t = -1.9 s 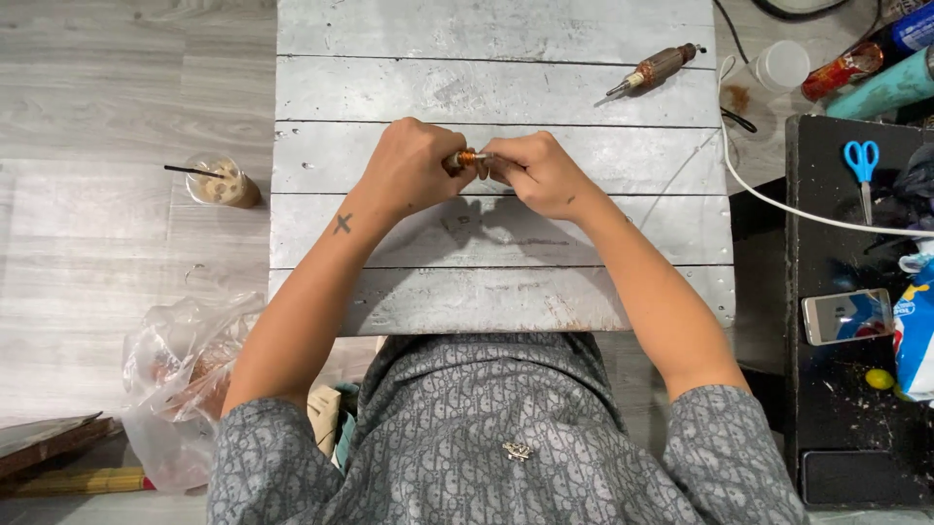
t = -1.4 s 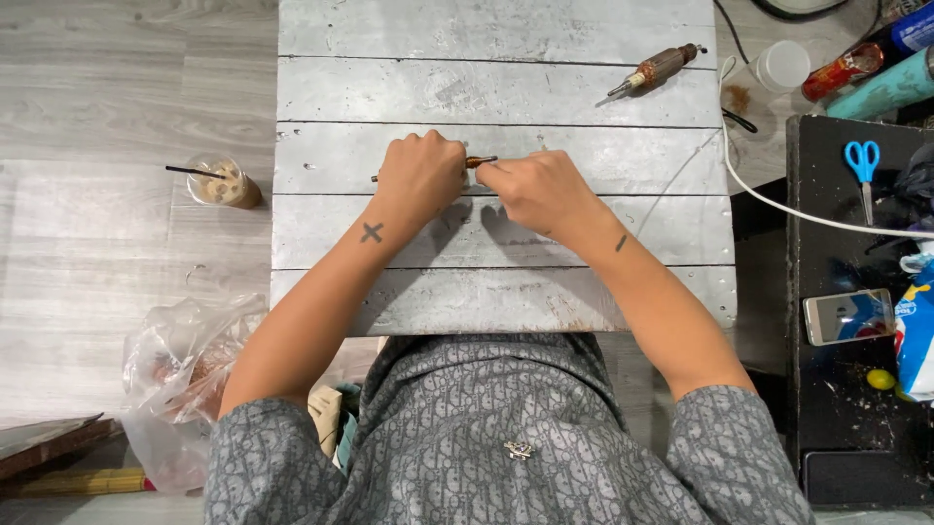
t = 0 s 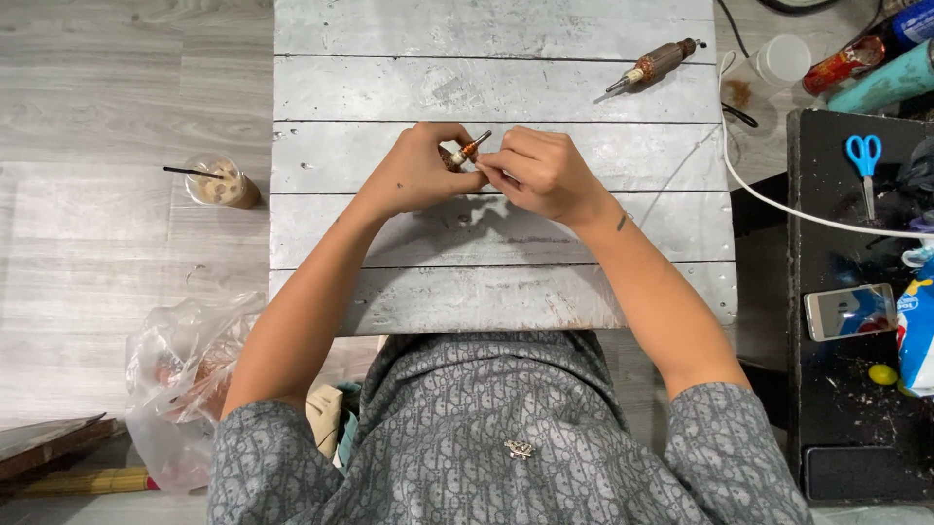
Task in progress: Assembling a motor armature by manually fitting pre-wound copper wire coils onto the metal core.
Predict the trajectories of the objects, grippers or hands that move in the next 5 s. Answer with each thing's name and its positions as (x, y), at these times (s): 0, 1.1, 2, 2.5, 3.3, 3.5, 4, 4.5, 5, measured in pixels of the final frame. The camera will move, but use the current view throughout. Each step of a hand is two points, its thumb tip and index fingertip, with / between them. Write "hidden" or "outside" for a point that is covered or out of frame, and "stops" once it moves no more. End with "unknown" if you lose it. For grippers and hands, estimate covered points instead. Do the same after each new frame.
copper-wound armature: (439, 165) (434, 200) (441, 167) (447, 167) (445, 168) (446, 167) (442, 167) (440, 161) (439, 158)
left hand: (479, 177)/(472, 166) (471, 194)/(475, 195) (470, 158)/(470, 147) (477, 160)/(472, 152) (478, 155)/(460, 145) (480, 150)/(462, 145) (457, 145)/(466, 147) (458, 149)/(466, 158) (463, 144)/(472, 156)
right hand: (483, 156)/(483, 165) (485, 164)/(478, 170) (486, 150)/(483, 138) (482, 161)/(478, 150) (495, 157)/(479, 146) (492, 158)/(478, 143) (498, 156)/(481, 152) (503, 154)/(481, 148) (493, 153)/(482, 144)

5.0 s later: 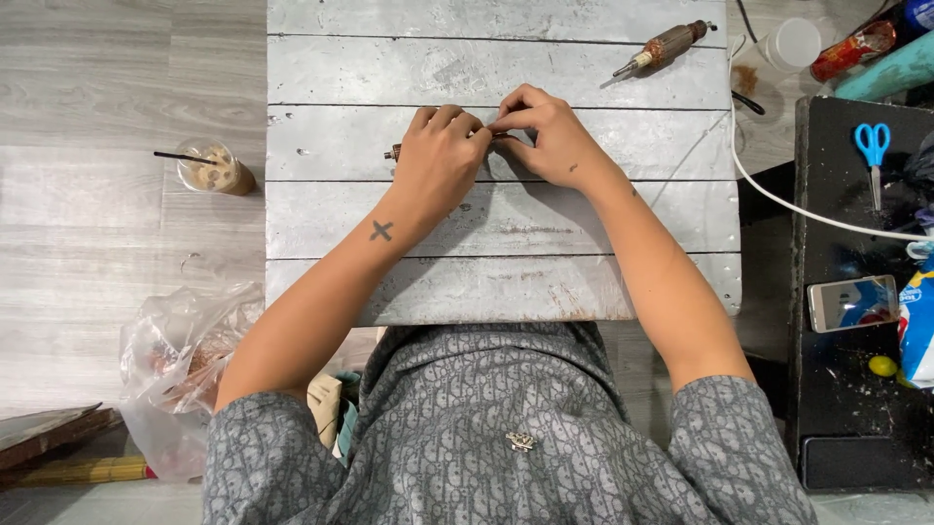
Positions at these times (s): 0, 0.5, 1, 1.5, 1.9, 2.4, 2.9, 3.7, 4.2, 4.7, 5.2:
copper-wound armature: (441, 146) (442, 146) (444, 154) (461, 177) (461, 177) (463, 181) (464, 181) (462, 173) (456, 121) (453, 110) (453, 110)
gray steel-core armature: (668, 45) (668, 45) (668, 45) (668, 45) (668, 45) (668, 45) (668, 45) (677, 49) (549, 137) (498, 199) (462, 207)
left hand: (465, 131)/(474, 144) (473, 135)/(473, 144) (473, 164)/(456, 136) (407, 117)/(429, 115) (420, 166)/(443, 167) (426, 199)/(428, 195) (418, 154)/(500, 149) (459, 144)/(450, 152) (435, 108)/(457, 86) (477, 232)/(494, 158) (460, 226)/(464, 199)
right hand: (497, 141)/(485, 131) (500, 143)/(488, 134) (495, 138)/(478, 132) (508, 133)/(488, 99) (533, 116)/(513, 96) (480, 201)/(454, 160) (674, 70)/(642, 3) (700, 68)/(664, 42) (556, 160)/(540, 128) (489, 216)/(508, 207) (503, 120)/(463, 96)

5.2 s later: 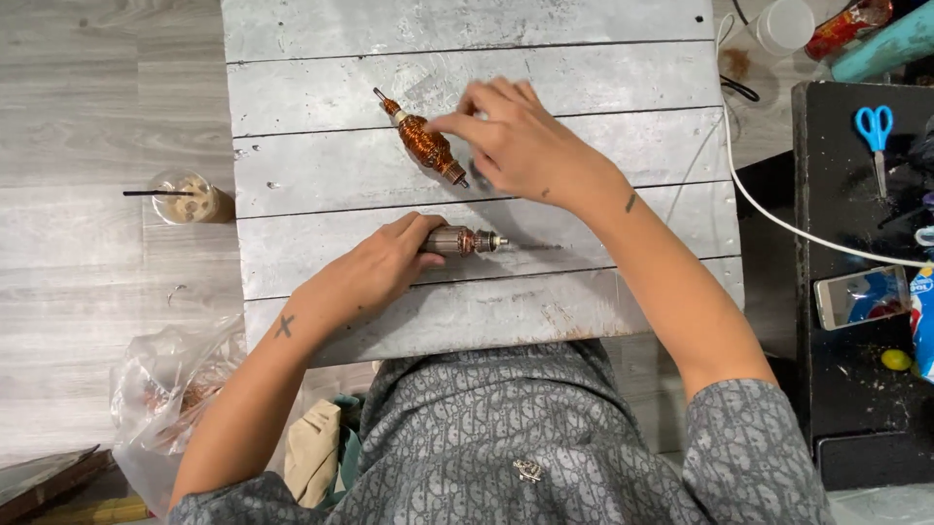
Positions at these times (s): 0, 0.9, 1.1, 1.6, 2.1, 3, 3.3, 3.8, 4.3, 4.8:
copper-wound armature: (425, 143) (452, 140) (485, 147) (518, 167) (520, 164) (548, 137) (551, 140) (550, 136) (558, 126) (580, 89)
gray steel-core armature: (442, 241) (346, 184) (363, 187) (462, 144) (452, 143) (372, 104) (331, 91) (314, 90) (329, 95) (339, 96)
left hand: (442, 261)/(444, 232) (381, 206)/(371, 199) (397, 200)/(402, 205) (490, 161)/(451, 165) (472, 157)/(447, 165) (423, 105)/(411, 111) (382, 79)/(363, 90) (366, 69)/(343, 92) (381, 82)/(356, 96) (393, 97)/(364, 107)
right hand: (479, 146)/(433, 126) (474, 111)/(471, 135) (506, 149)/(509, 150) (504, 191)/(529, 162) (506, 181)/(531, 165) (524, 157)/(554, 149) (528, 165)/(525, 128) (530, 159)/(546, 123) (533, 146)/(564, 123) (550, 96)/(586, 113)

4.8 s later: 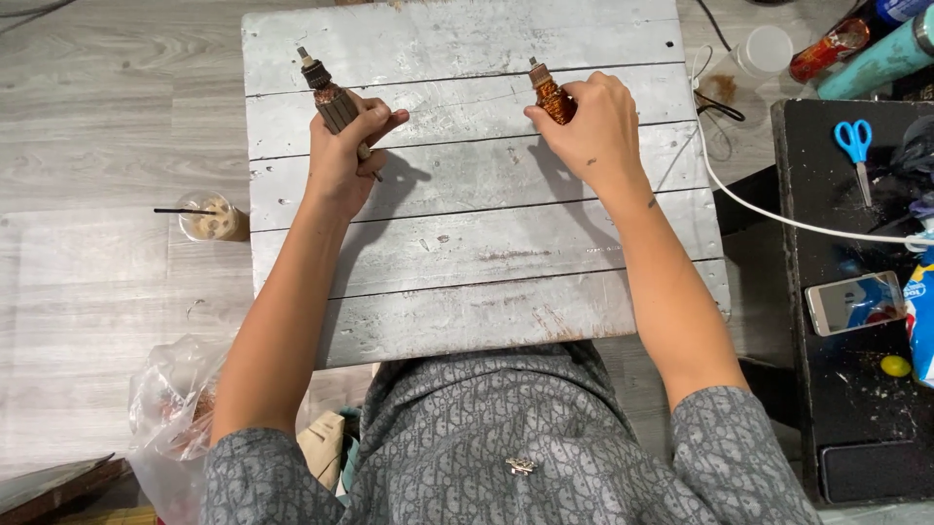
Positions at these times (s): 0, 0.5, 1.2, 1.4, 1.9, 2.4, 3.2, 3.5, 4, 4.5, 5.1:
copper-wound armature: (555, 104) (546, 114) (551, 111) (553, 103) (538, 111) (506, 130) (494, 140) (496, 139) (500, 133) (505, 125) (516, 137)
gray steel-core armature: (339, 111) (331, 114) (318, 101) (369, 124) (426, 168) (420, 139) stops
left hand: (386, 112)/(361, 120) (381, 107)/(356, 121) (371, 98)/(342, 111) (402, 132)/(382, 136) (448, 191)/(412, 154) (483, 144)/(453, 138) (473, 146)/(455, 149) (463, 148)/(457, 153) (460, 150)/(455, 154) (454, 141)/(452, 148) (390, 92)/(399, 95)
right hand: (529, 111)/(563, 125) (528, 105)/(553, 134) (535, 104)/(568, 132) (537, 102)/(556, 127) (513, 134)/(531, 93) (482, 151)/(507, 99) (468, 152)/(492, 110) (466, 157)/(493, 110) (471, 147)/(497, 105) (480, 136)/(502, 101) (509, 136)/(509, 142)

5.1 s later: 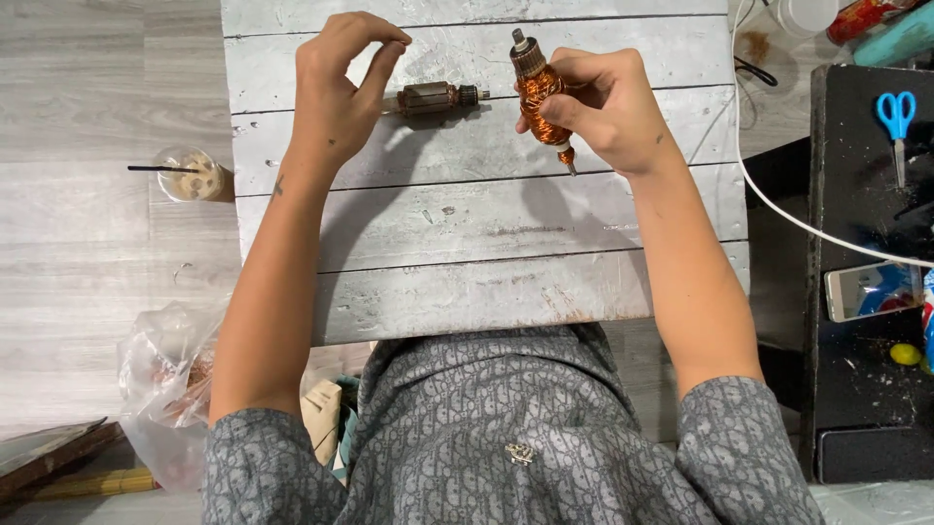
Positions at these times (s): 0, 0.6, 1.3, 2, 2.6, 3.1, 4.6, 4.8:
copper-wound armature: (544, 105) (537, 132) (585, 96) (596, 94) stops
gray steel-core armature: (428, 99) (428, 99) (428, 99) (428, 99) (428, 99) (418, 104) (414, 69) (422, 75)
left hand: (394, 43)/(405, 47) (405, 69)/(338, 106) (399, 80)/(332, 108) (362, 78)/(302, 110) (320, 76)/(257, 110) (341, 85)/(275, 128) (405, 76)/(427, 79) (408, 99)/(437, 56)
right hand: (534, 103)/(531, 109) (524, 150)/(517, 136) (554, 120)/(573, 89) (570, 114)/(577, 83) (585, 112)/(593, 78) (419, 132)/(397, 107) (451, 105)/(442, 107) (456, 103)/(454, 111)

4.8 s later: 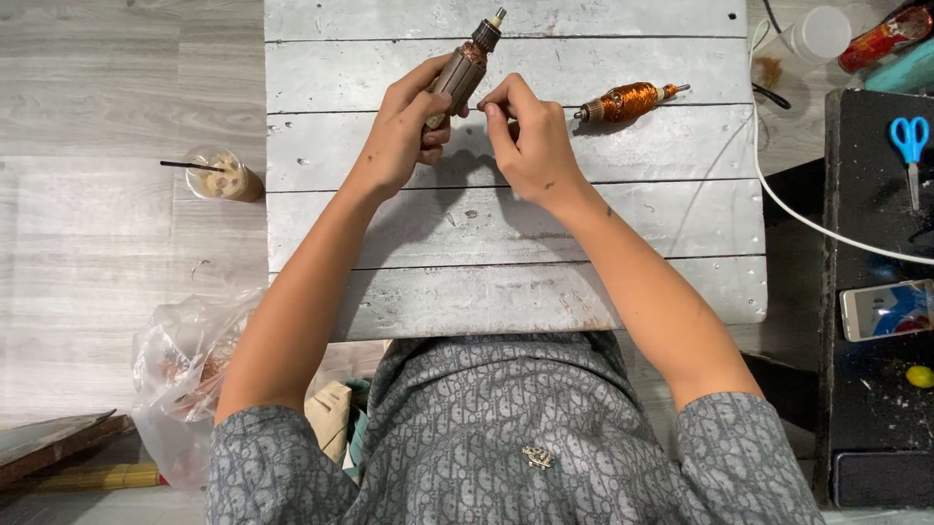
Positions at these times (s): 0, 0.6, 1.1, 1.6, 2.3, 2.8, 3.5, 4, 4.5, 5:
gray steel-core armature: (458, 80) (467, 103) (466, 99) (459, 101) (461, 95) (461, 92) (458, 115) (460, 86) (459, 79) (437, 59)
left hand: (446, 101)/(473, 63) (471, 97)/(479, 114) (462, 85)/(460, 115) (451, 80)/(445, 98) (446, 85)/(455, 84) (450, 91)/(455, 81) (458, 100)/(482, 103) (453, 90)/(478, 80) (438, 133)/(475, 70) (436, 70)/(454, 54)
right hand: (489, 107)/(486, 115) (483, 104)/(491, 134) (476, 113)/(509, 154) (473, 117)/(513, 154) (472, 117)/(468, 127) (472, 118)/(468, 121) (486, 107)/(490, 124) (475, 118)/(485, 137) (472, 123)/(482, 145) (479, 117)/(483, 136)

